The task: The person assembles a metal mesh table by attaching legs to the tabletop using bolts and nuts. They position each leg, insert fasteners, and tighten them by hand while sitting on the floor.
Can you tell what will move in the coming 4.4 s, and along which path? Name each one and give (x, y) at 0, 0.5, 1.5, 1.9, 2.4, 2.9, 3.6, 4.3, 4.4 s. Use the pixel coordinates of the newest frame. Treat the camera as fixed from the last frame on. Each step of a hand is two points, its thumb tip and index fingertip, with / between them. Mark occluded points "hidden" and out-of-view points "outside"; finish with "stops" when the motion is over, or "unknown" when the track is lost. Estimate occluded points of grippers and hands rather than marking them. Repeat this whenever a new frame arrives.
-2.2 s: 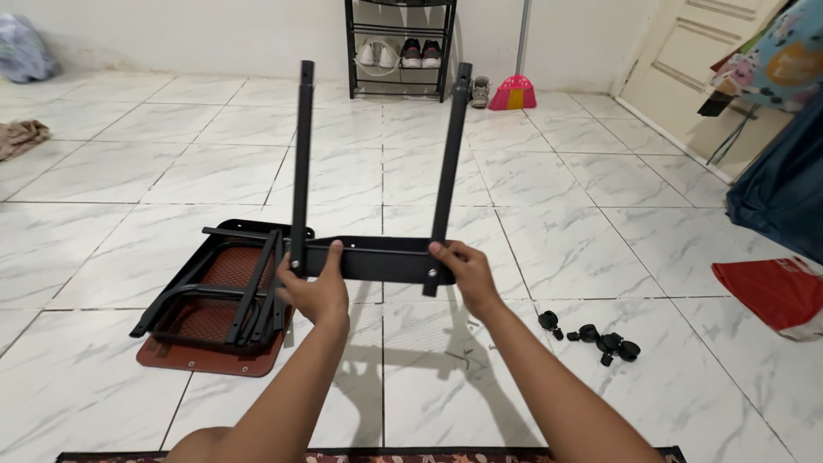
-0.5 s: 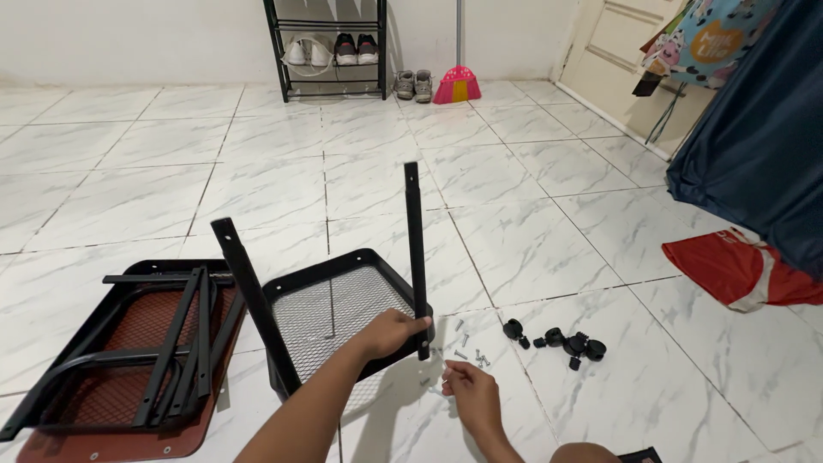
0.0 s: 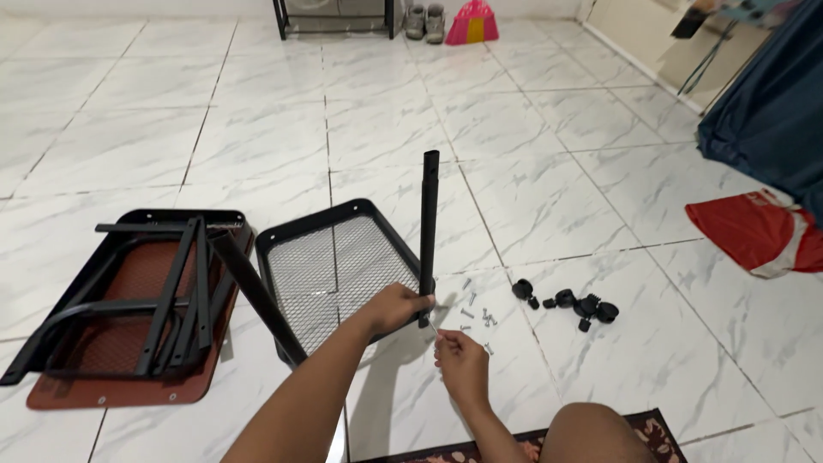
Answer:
black metal tube leg: (428, 238) (422, 274) (427, 281) stops
black metal tube leg: (260, 300) (260, 346) stops
small silver hex key: (436, 329) (419, 345) (414, 348) (412, 349) (410, 347) (417, 353) (413, 352) stops
left hand: (433, 302)/(422, 314) (417, 322)/(408, 334) (422, 317)/(409, 332) (423, 314)/(413, 326) (419, 325)/(406, 329) (422, 326)/(405, 331) stops
right hand: (439, 335)/(435, 335) (420, 348)/(419, 351) (416, 349)/(414, 352) (419, 350)/(411, 354) (414, 359)/(408, 363) (413, 360)/(410, 356) (421, 364)/(407, 364) (421, 361)/(415, 357) (428, 364)/(422, 361)

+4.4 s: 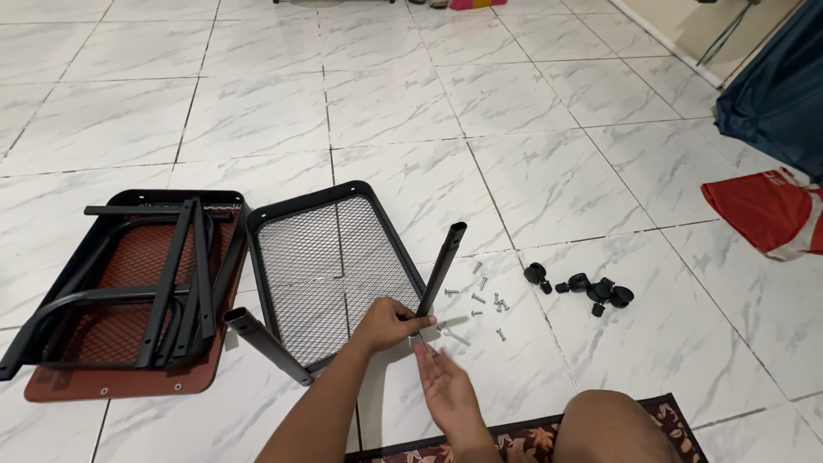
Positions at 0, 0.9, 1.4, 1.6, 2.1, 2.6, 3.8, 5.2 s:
right hand: (441, 355)/(433, 350) (432, 359)/(424, 359) (437, 356)/(430, 348) (430, 357)/(422, 355) (433, 356)/(424, 354) (447, 351)/(431, 349) (434, 356)/(434, 352) (436, 359)/(452, 342)

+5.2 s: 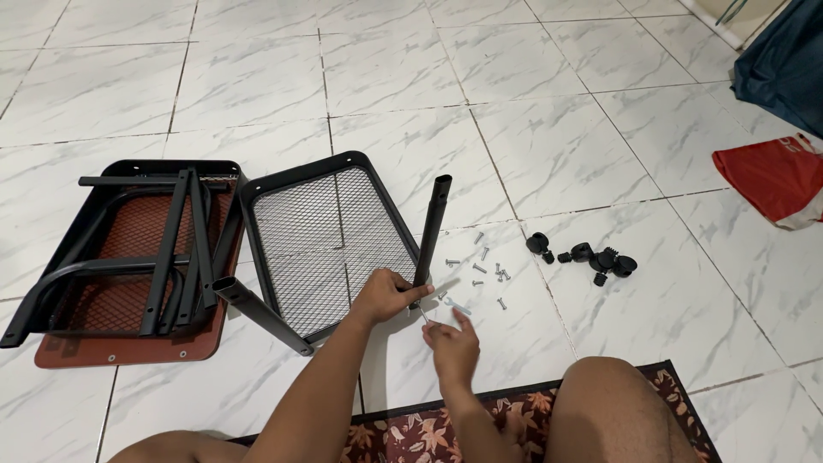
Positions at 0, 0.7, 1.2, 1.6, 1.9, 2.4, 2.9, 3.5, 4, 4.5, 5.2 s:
right hand: (435, 329)/(451, 313) (431, 328)/(423, 327) (434, 328)/(426, 325) (429, 333)/(429, 331) (437, 327)/(432, 321) (429, 328)/(429, 330) (433, 330)/(431, 324) (432, 326)/(425, 327) (437, 327)/(430, 327) (434, 325)/(433, 315) (431, 336)/(429, 329)

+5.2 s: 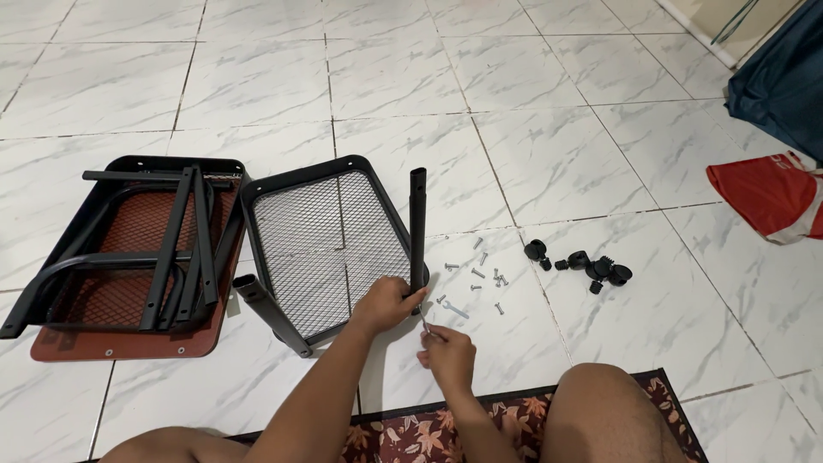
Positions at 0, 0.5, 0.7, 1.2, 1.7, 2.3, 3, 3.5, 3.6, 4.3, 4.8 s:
black metal tube leg: (418, 235) (418, 238) (416, 235) (395, 235) (414, 239) (419, 221) (444, 198) (433, 213) (436, 213) outside (132, 207)
small silver hex key: (426, 325) (427, 321) (426, 316) (438, 323) (426, 321) (424, 308) (474, 278) (469, 251) (470, 249) (465, 234) (441, 255)
left hand: (426, 292)/(405, 307) (428, 294)/(407, 309) (427, 293)/(405, 309) (425, 289)/(402, 308) (419, 281)/(403, 298) (419, 270)/(402, 288) (455, 241)/(447, 259) (447, 227)/(438, 244) (449, 225)/(439, 241) outside (119, 233)/(121, 248)
right hand: (429, 339)/(427, 332) (435, 329)/(444, 323) (438, 321)/(432, 323) (435, 330)/(448, 318) (430, 324)/(431, 311) (431, 306)/(424, 300) (466, 278)/(466, 273) (465, 250)/(466, 248) (466, 247)/(467, 244) (449, 233)/(457, 230) (423, 256)/(435, 254)

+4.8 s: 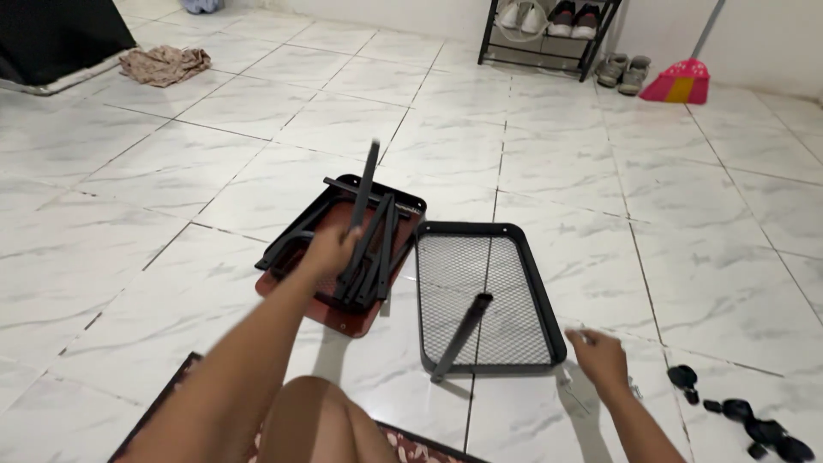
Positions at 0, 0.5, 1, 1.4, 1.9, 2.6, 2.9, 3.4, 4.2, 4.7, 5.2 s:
black metal mesh tray: (486, 296) (486, 296) (479, 285) (486, 290) (500, 288) (514, 281) (511, 282) (513, 279) (518, 277) stops
black metal tube leg: (359, 212) (366, 235) (373, 232) (374, 249) stops
black metal tube leg: (462, 337) (462, 337) (462, 337) (468, 322) (498, 324) (551, 325) (551, 322) (559, 317) (549, 305) (558, 290) (560, 285)
small silver hex key: (586, 338) (582, 340) (572, 339) (551, 344) (555, 358) (535, 384) (534, 384) (529, 382) (524, 392) (540, 380) (542, 369)
left hand: (363, 227)/(353, 238) (374, 262)/(353, 253) (383, 264)/(371, 253) (452, 369)/(440, 356) (476, 375)/(473, 367) (536, 361)/(513, 364) (536, 361)/(514, 364) (539, 362)/(518, 365) (542, 352)/(519, 359) (548, 341)/(524, 348) (550, 339)/(527, 347)
right hand: (568, 332)/(577, 336) (566, 334)/(573, 339) (558, 333)/(561, 335) (556, 339)/(550, 339) (559, 366)/(554, 368) (545, 395)/(536, 389) (536, 392)/(532, 387) (536, 391)/(524, 385) (534, 390)/(521, 392) (543, 384)/(526, 381) (549, 379)/(535, 374)

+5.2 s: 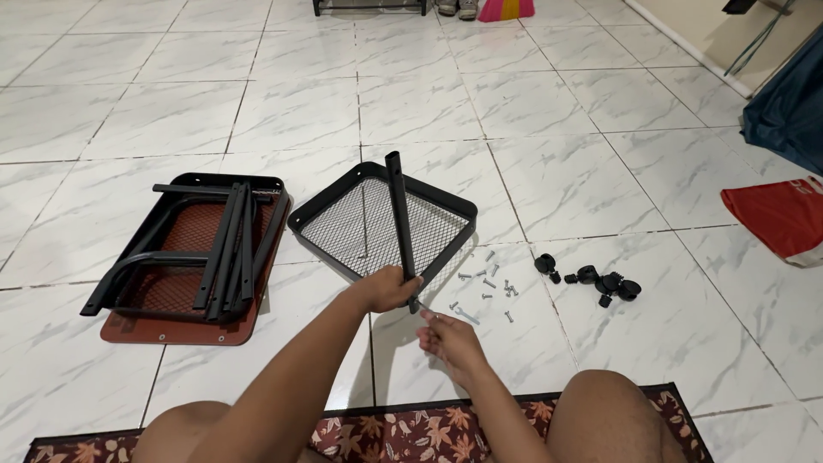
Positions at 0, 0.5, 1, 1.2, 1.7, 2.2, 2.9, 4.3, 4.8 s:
right hand: (430, 317)/(421, 316) (436, 314)/(436, 323) (439, 317)/(439, 323) (440, 316)/(435, 331) (442, 313)/(444, 326) (439, 321)/(439, 328) (444, 326)/(437, 327) (444, 322)/(427, 330) (441, 314)/(432, 314)

